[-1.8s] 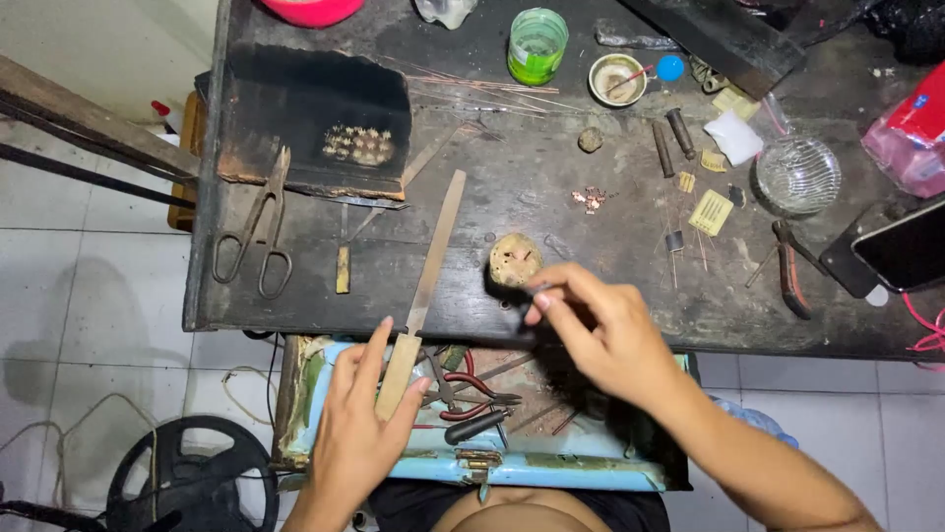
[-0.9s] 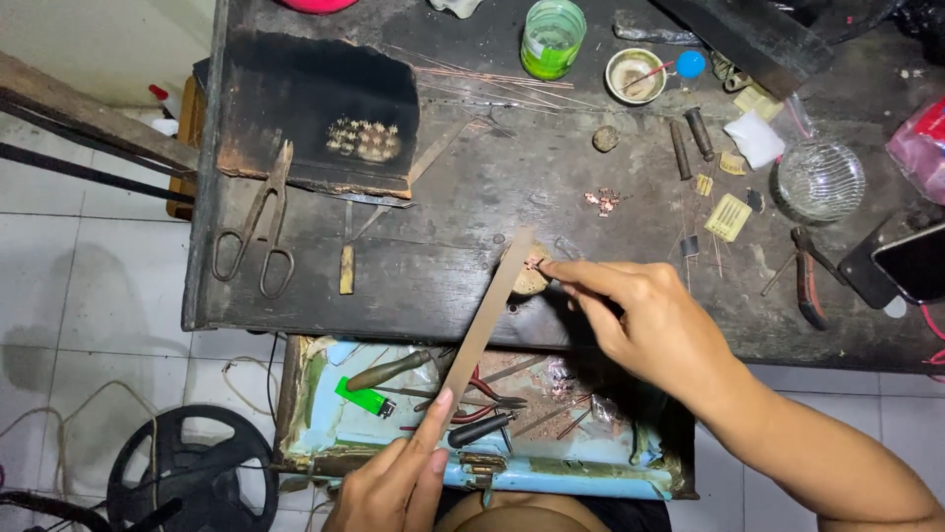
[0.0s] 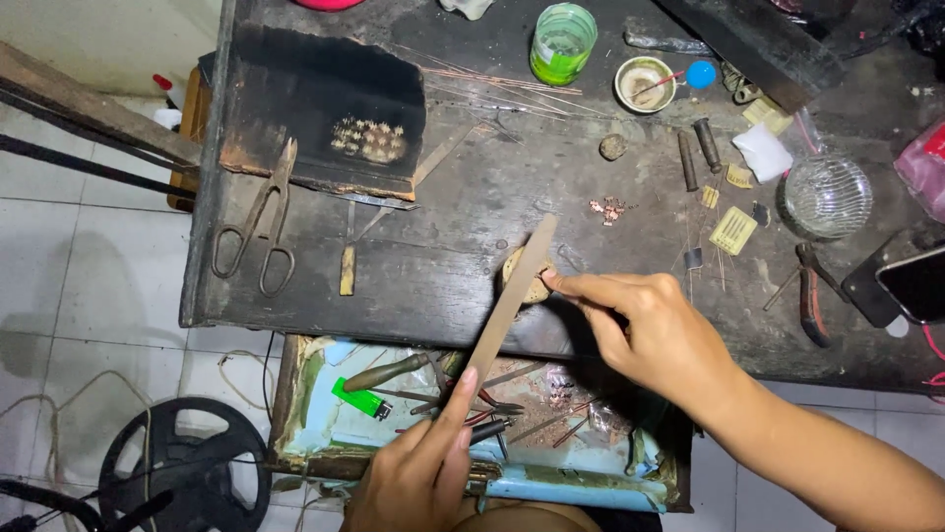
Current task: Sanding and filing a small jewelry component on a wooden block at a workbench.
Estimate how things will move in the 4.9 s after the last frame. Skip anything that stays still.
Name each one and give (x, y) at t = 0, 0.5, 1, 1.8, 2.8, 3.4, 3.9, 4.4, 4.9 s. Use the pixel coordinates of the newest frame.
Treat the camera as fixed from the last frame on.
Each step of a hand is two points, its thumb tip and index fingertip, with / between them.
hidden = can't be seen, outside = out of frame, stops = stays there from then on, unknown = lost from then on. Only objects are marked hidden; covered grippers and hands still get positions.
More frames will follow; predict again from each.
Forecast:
flat file with wooden handle: (492, 337) (501, 331) (484, 367) (497, 333) (514, 298) (513, 302) (481, 381) (510, 304) (495, 338)
left hand: (463, 437)/(468, 374) (480, 433)/(487, 363) (466, 466)/(471, 405) (479, 434)/(485, 365) (486, 400)/(498, 332) (491, 408)/(502, 335) (460, 478)/(468, 426) (484, 406)/(492, 339) (477, 440)/(478, 373)

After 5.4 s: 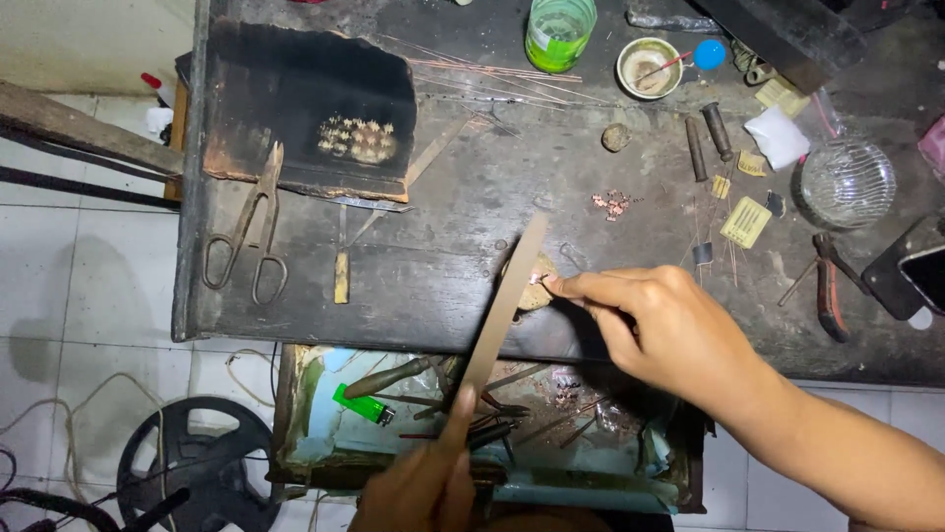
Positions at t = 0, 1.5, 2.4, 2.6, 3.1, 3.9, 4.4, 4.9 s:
flat file with wooden handle: (490, 338) (506, 304) (495, 317) (486, 383) (514, 304) (511, 310) (502, 339) (485, 383)
left hand: (467, 463)/(465, 394) (485, 426)/(490, 351) (470, 446)/(469, 374) (467, 488)/(466, 424) (490, 417)/(499, 340) (487, 425)/(496, 351) (487, 452)/(485, 375) (461, 487)/(466, 427)

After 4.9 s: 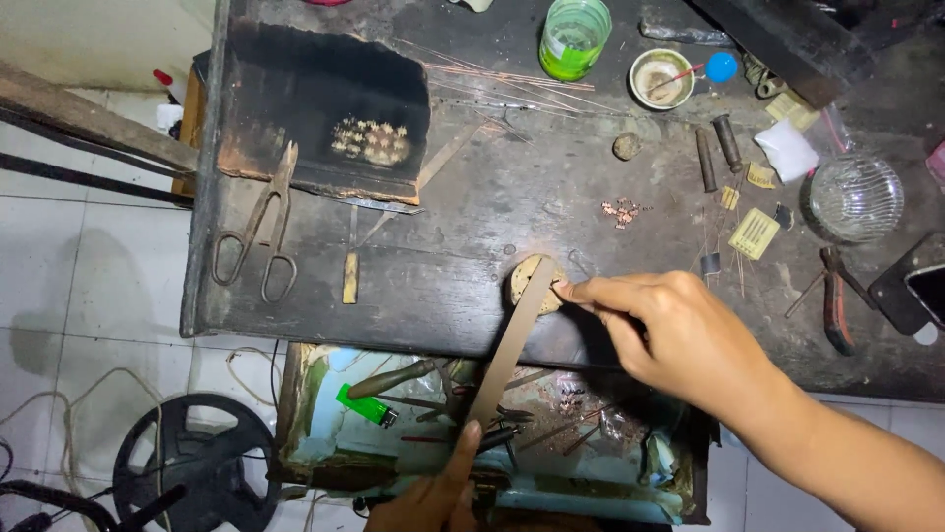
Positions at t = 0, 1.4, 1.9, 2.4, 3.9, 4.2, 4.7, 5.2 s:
flat file with wooden handle: (492, 384) (490, 387) (494, 344) (504, 346) (493, 375) (465, 377) (476, 383) (480, 380)
left hand: (465, 489)/(472, 428) (467, 497)/(470, 429) (471, 473)/(466, 397) (479, 455)/(482, 387) (467, 469)/(476, 410) (439, 472)/(450, 415) (439, 478)/(456, 424) (443, 482)/(456, 420)
right hand: (607, 310)/(569, 296) (604, 310)/(569, 293) (607, 309)/(569, 294) (607, 309)/(569, 294) (607, 313)/(569, 293) (579, 324)/(570, 298) (593, 323)/(573, 296) (587, 315)/(570, 295)

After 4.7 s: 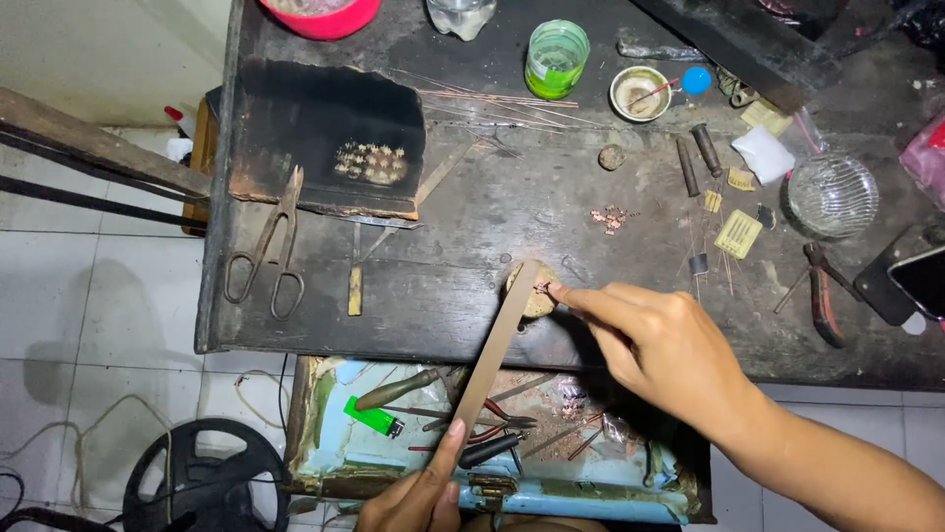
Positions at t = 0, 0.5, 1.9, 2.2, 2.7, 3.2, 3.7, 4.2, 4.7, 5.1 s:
flat file with wooden handle: (477, 386) (482, 384) (491, 385) (515, 320) (508, 347) (491, 399) (505, 316) (514, 329) (491, 392) (520, 311)
left hand: (445, 479)/(459, 426) (449, 484)/(460, 422) (469, 495)/(472, 428) (493, 429)/(503, 357) (493, 449)/(494, 374) (471, 497)/(475, 436) (481, 430)/(490, 361) (494, 431)/(499, 361) (473, 497)/(474, 427) (498, 415)/(509, 341)

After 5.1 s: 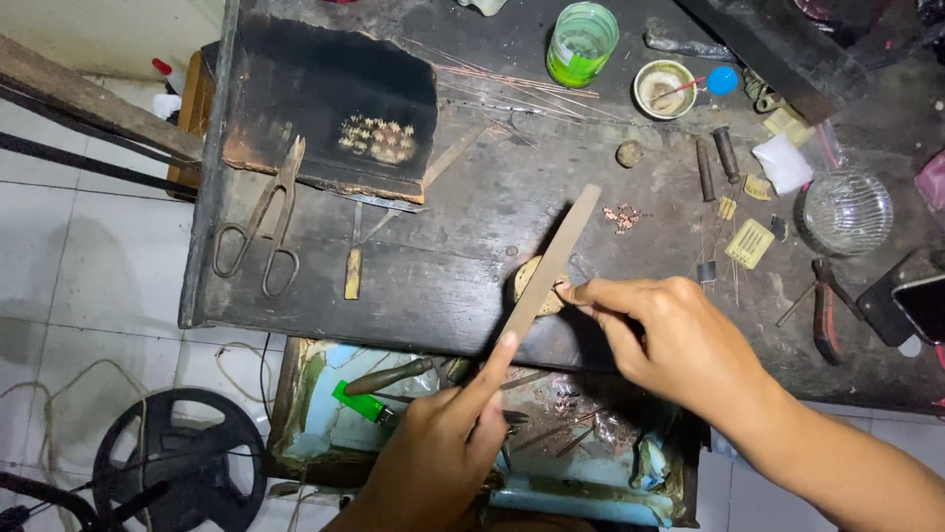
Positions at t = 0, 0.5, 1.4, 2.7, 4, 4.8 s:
flat file with wooden handle: (527, 306) (509, 345) (526, 315) (500, 363) (490, 387) (497, 375)
left hand: (498, 411)/(514, 336) (486, 447)/(493, 377) (501, 423)/(511, 350) (479, 470)/(481, 394) (463, 487)/(468, 428) (476, 484)/(477, 405)

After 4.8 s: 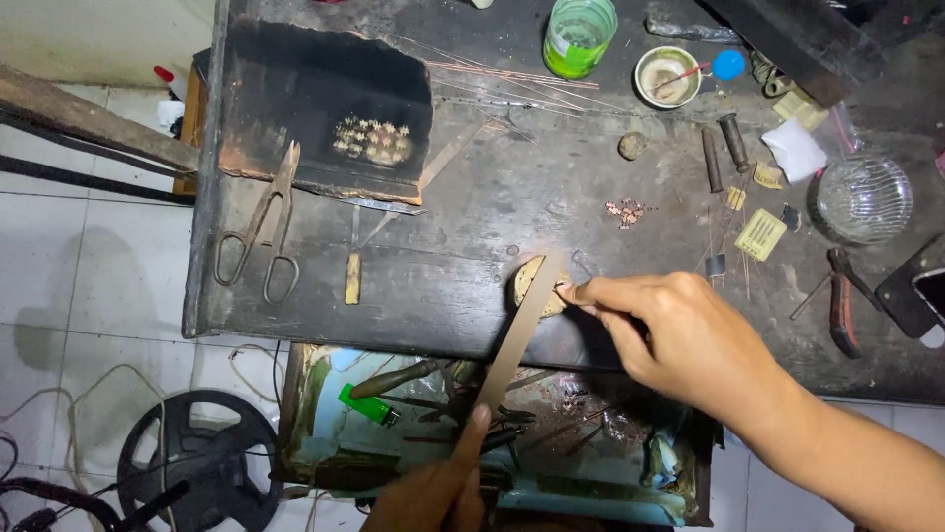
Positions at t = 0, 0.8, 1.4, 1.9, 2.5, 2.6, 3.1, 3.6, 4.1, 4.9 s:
flat file with wooden handle: (499, 377) (509, 347) (498, 367) (493, 383) (441, 323) (430, 322) (419, 331) (420, 342) stops
thin dark metal rod tool: hidden hidden hidden hidden (586, 308) (592, 313) (583, 389) (568, 420) (563, 431) (546, 461)
small copper jewelry piece: (558, 287) (556, 286) (557, 287) (555, 288) (549, 289) (554, 292) (583, 333) (583, 354) (575, 366) (587, 419)
left hand: (481, 487)/(480, 407) (489, 456)/(489, 377) (479, 475)/(480, 397) (467, 488)/(469, 422) (431, 393)/(431, 329) (425, 384)/(423, 323) (427, 384)/(370, 314) (578, 499)/(562, 441) (569, 504)/(564, 504) (513, 500)/(518, 482)
right hand: (602, 310)/(579, 306) (601, 311)/(575, 307) (601, 310)/(580, 306) (605, 312)/(577, 305) (605, 313)/(573, 298) (603, 320)/(575, 302) (588, 380)/(587, 360) (583, 406)/(584, 381) (572, 417)/(582, 394) (596, 415)/(596, 422)

